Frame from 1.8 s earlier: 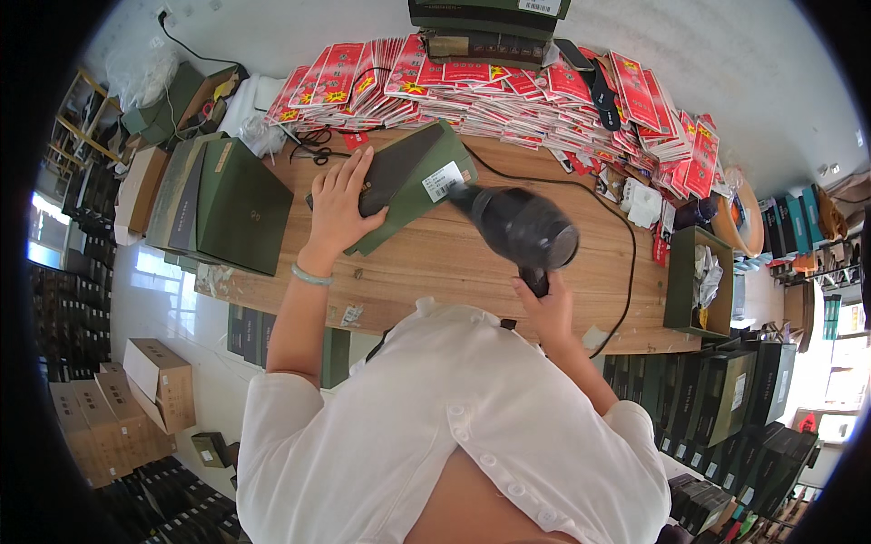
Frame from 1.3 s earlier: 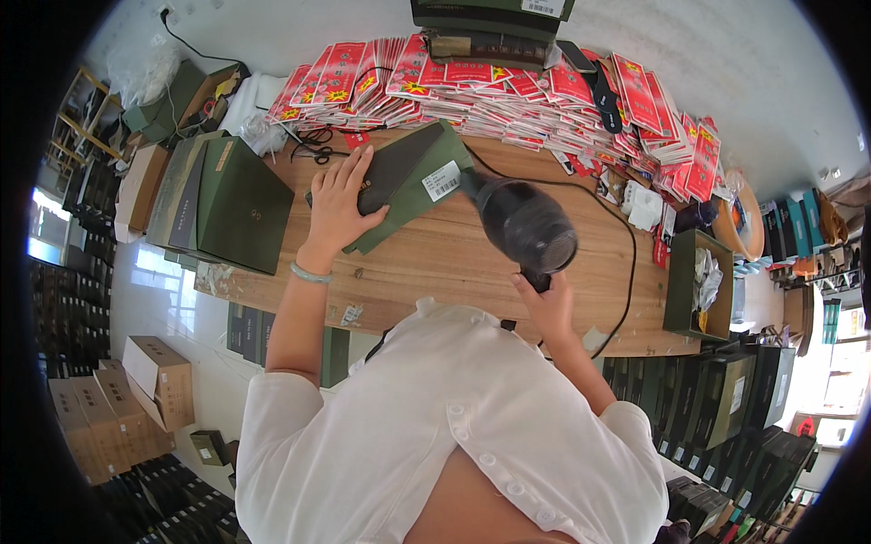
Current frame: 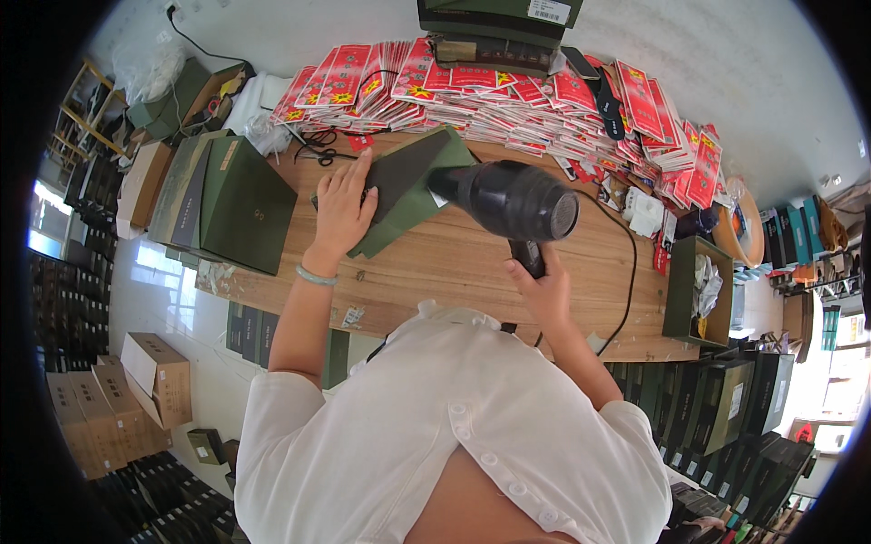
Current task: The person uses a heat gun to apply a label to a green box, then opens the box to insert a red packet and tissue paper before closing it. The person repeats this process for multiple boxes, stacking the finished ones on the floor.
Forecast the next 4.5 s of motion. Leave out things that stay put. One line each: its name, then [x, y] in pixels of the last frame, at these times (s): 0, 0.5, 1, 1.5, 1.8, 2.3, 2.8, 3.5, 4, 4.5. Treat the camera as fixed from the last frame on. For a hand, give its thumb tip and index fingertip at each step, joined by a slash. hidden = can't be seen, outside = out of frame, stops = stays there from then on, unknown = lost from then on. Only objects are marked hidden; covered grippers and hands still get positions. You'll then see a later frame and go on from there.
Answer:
black hair dryer (heat gun): [517, 201] [518, 217] [522, 219] [514, 235] [526, 230] [518, 235] [518, 236] [523, 217] [521, 200] [521, 197]
right hand: [505, 261]/[527, 243] [505, 270]/[527, 250] [508, 276]/[526, 260] [507, 284]/[527, 263] [511, 283]/[530, 266] [507, 284]/[528, 265] [508, 287]/[525, 274] [506, 272]/[525, 254] [507, 258]/[526, 243] [509, 256]/[528, 241]

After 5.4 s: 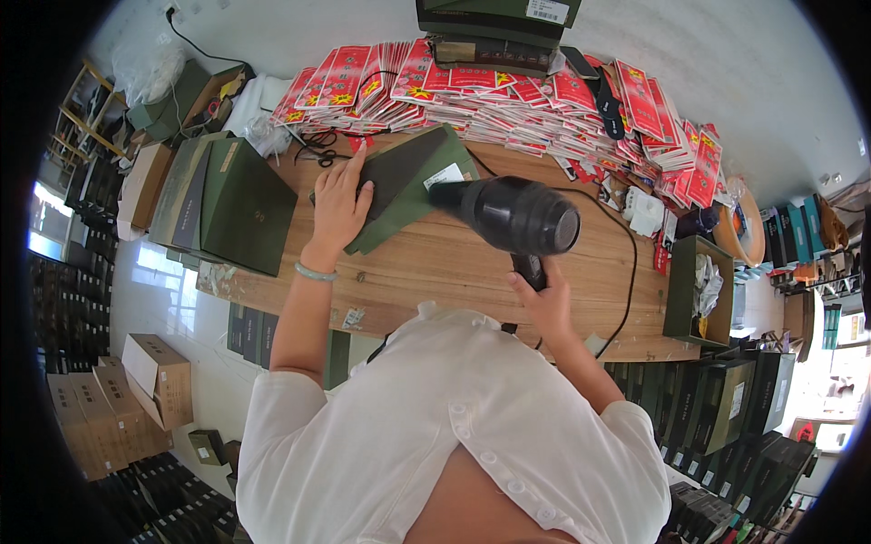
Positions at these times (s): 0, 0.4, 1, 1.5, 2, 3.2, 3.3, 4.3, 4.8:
black hair dryer (heat gun): [519, 215] [524, 220] [519, 215] [516, 192] [521, 218] [548, 194] [556, 194] [594, 251] [594, 251]
green shoebox with shipping sticker: [397, 188] [397, 188] [397, 188] [397, 188] [397, 188] [401, 173] [400, 173] [428, 255] [422, 258]
left hand: [368, 183]/[363, 148] [368, 183]/[363, 148] [367, 183]/[362, 146] [368, 183]/[362, 146] [369, 183]/[363, 146] [407, 232]/[393, 151] [405, 233]/[393, 151] [410, 318]/[430, 252] [418, 319]/[440, 255]
right hand: [506, 273]/[526, 254] [510, 278]/[529, 262] [506, 270]/[526, 253] [503, 254]/[524, 242] [507, 272]/[527, 254] [528, 246]/[538, 243] [533, 244]/[541, 244] [545, 237]/[556, 213] [497, 234]/[489, 222]

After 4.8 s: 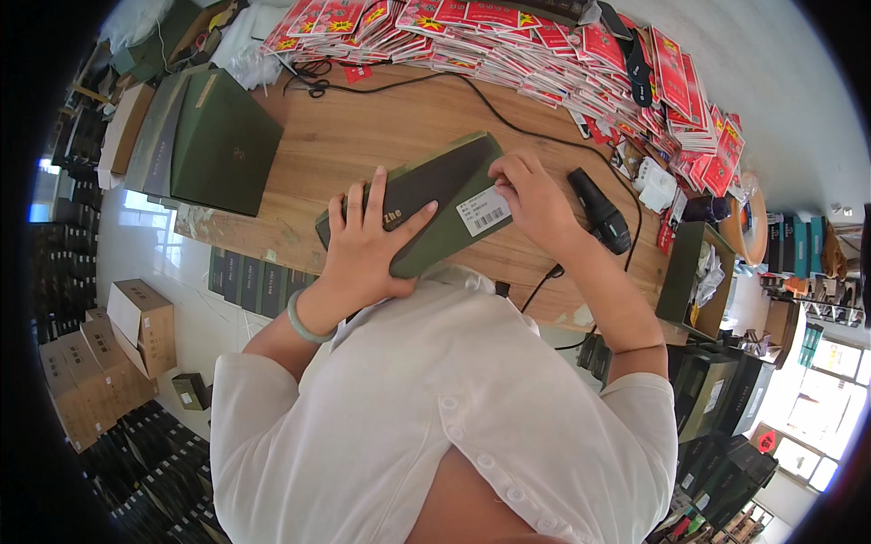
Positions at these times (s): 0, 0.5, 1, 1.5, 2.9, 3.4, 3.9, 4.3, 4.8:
green shoebox with shipping sticker: [415, 209] [417, 211] [418, 213] [419, 213] [424, 216] [421, 205] [468, 154] [446, 157] [446, 157]
white barcode label: [483, 211] [484, 210] [484, 212] [488, 212] [496, 228] [525, 235] [476, 148] [296, 158] [243, 159]
left hand: [405, 277]/[437, 208] [405, 279]/[437, 209] [406, 283]/[440, 208] [408, 283]/[440, 210] [408, 287]/[441, 215] [404, 273]/[435, 204] [461, 163]/[467, 109] [202, 133]/[158, 113] [210, 184]/[201, 116]
right hand: [504, 189]/[497, 175] [506, 187]/[496, 168] [506, 190]/[495, 174] [511, 192]/[506, 182] [529, 217]/[526, 216] [542, 206]/[539, 209] [492, 155]/[529, 136] [346, 161]/[370, 131] [290, 161]/[308, 127]

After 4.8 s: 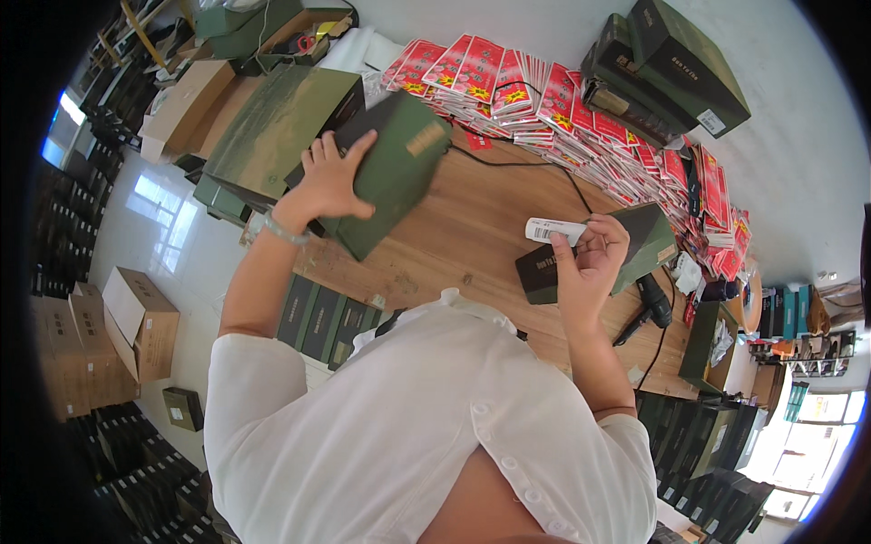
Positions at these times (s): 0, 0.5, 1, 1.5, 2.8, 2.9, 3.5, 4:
white barcode label: [554, 231] [493, 237] [490, 240] stops
green and black shoebox: [374, 174] [428, 228] [425, 231] [424, 231] [427, 224] [427, 225] [439, 227] [443, 297]
left hand: [362, 212]/[370, 133] [404, 275]/[446, 199] [439, 282]/[483, 247] [438, 280]/[482, 261] [440, 277]/[461, 255] [438, 274]/[457, 256] [367, 243]/[377, 217] [361, 320]/[389, 312]
right hand: [552, 239]/[593, 223] [499, 245]/[520, 224] [499, 249]/[515, 227] [499, 246]/[512, 226] [485, 266]/[509, 220] [493, 238]/[527, 193] [549, 174]/[552, 162] [552, 263]/[507, 265]

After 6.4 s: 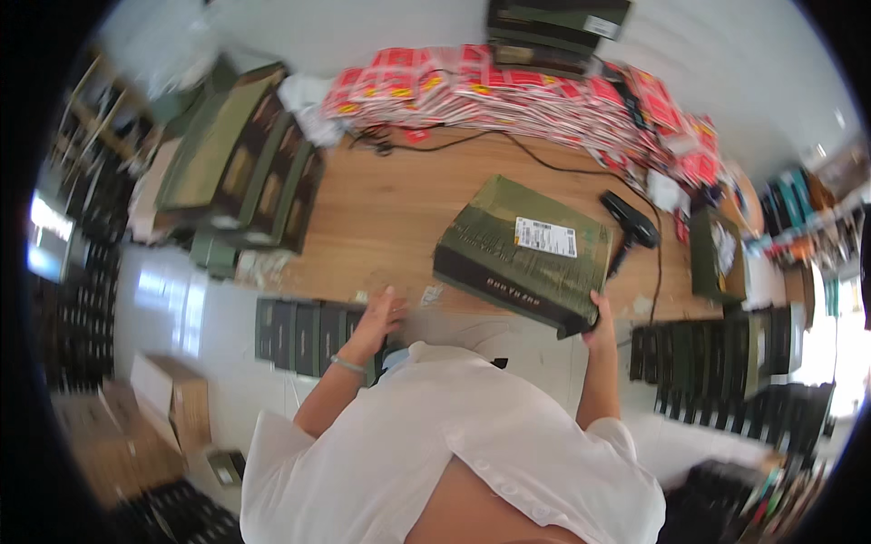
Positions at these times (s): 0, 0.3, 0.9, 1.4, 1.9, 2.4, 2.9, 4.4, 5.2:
green shoebox with shipping sticker: [525, 253] [437, 284] [378, 366] outside outside hidden hidden hidden hidden
green and black shoebox: hidden hidden hidden [389, 333] [389, 333] [389, 333] [389, 333] [389, 333] [354, 345]
left hand: [365, 298]/[369, 297] [372, 328]/[355, 341] [366, 423]/[406, 439] outside [387, 449]/[389, 451] [358, 481]/[355, 480] [389, 434]/[374, 427] [376, 384]/[356, 380] [391, 361]/[366, 355]
right hand: [593, 284]/[597, 266] [523, 299]/[514, 275] [475, 244]/[469, 239] [400, 297]/[397, 284] [423, 309]/[416, 292] [501, 342]/[502, 324] [505, 356]/[513, 337] [416, 259]/[423, 237] [418, 257]/[425, 238]

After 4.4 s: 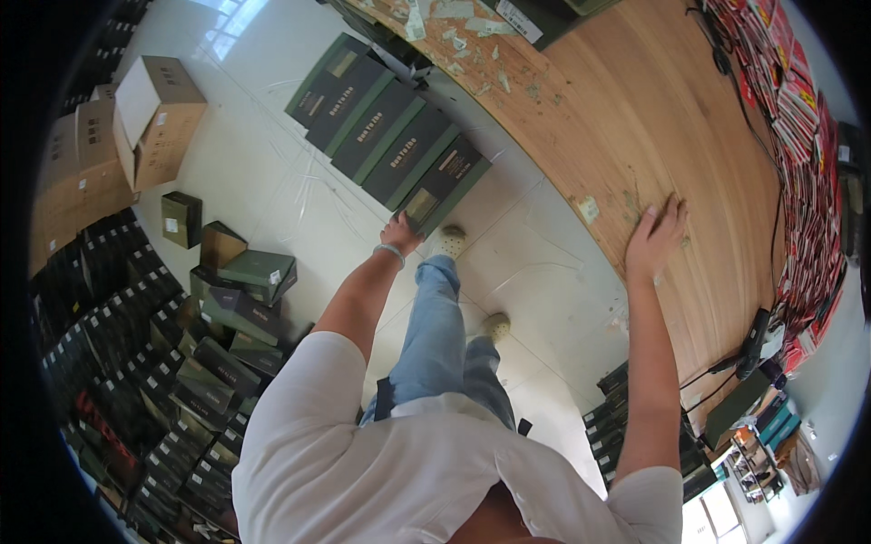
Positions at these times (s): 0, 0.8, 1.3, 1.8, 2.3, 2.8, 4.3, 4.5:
green and black shoebox: [442, 185] [441, 184] [445, 184] [455, 190] [447, 191] [419, 311] [662, 136] [653, 138]
left hand: [426, 238]/[402, 212] [456, 214]/[433, 186] [457, 221]/[433, 179] [470, 229]/[444, 186] [453, 235]/[433, 188] [375, 377]/[309, 299] [513, 62]/[501, 63] [514, 61]/[502, 71]
right hand: [650, 208]/[676, 196] [666, 223]/[683, 207] [664, 222]/[682, 205] [660, 221]/[680, 203] [654, 219]/[676, 201] [631, 203]/[657, 190] [691, 248]/[671, 225] [686, 248]/[656, 230]

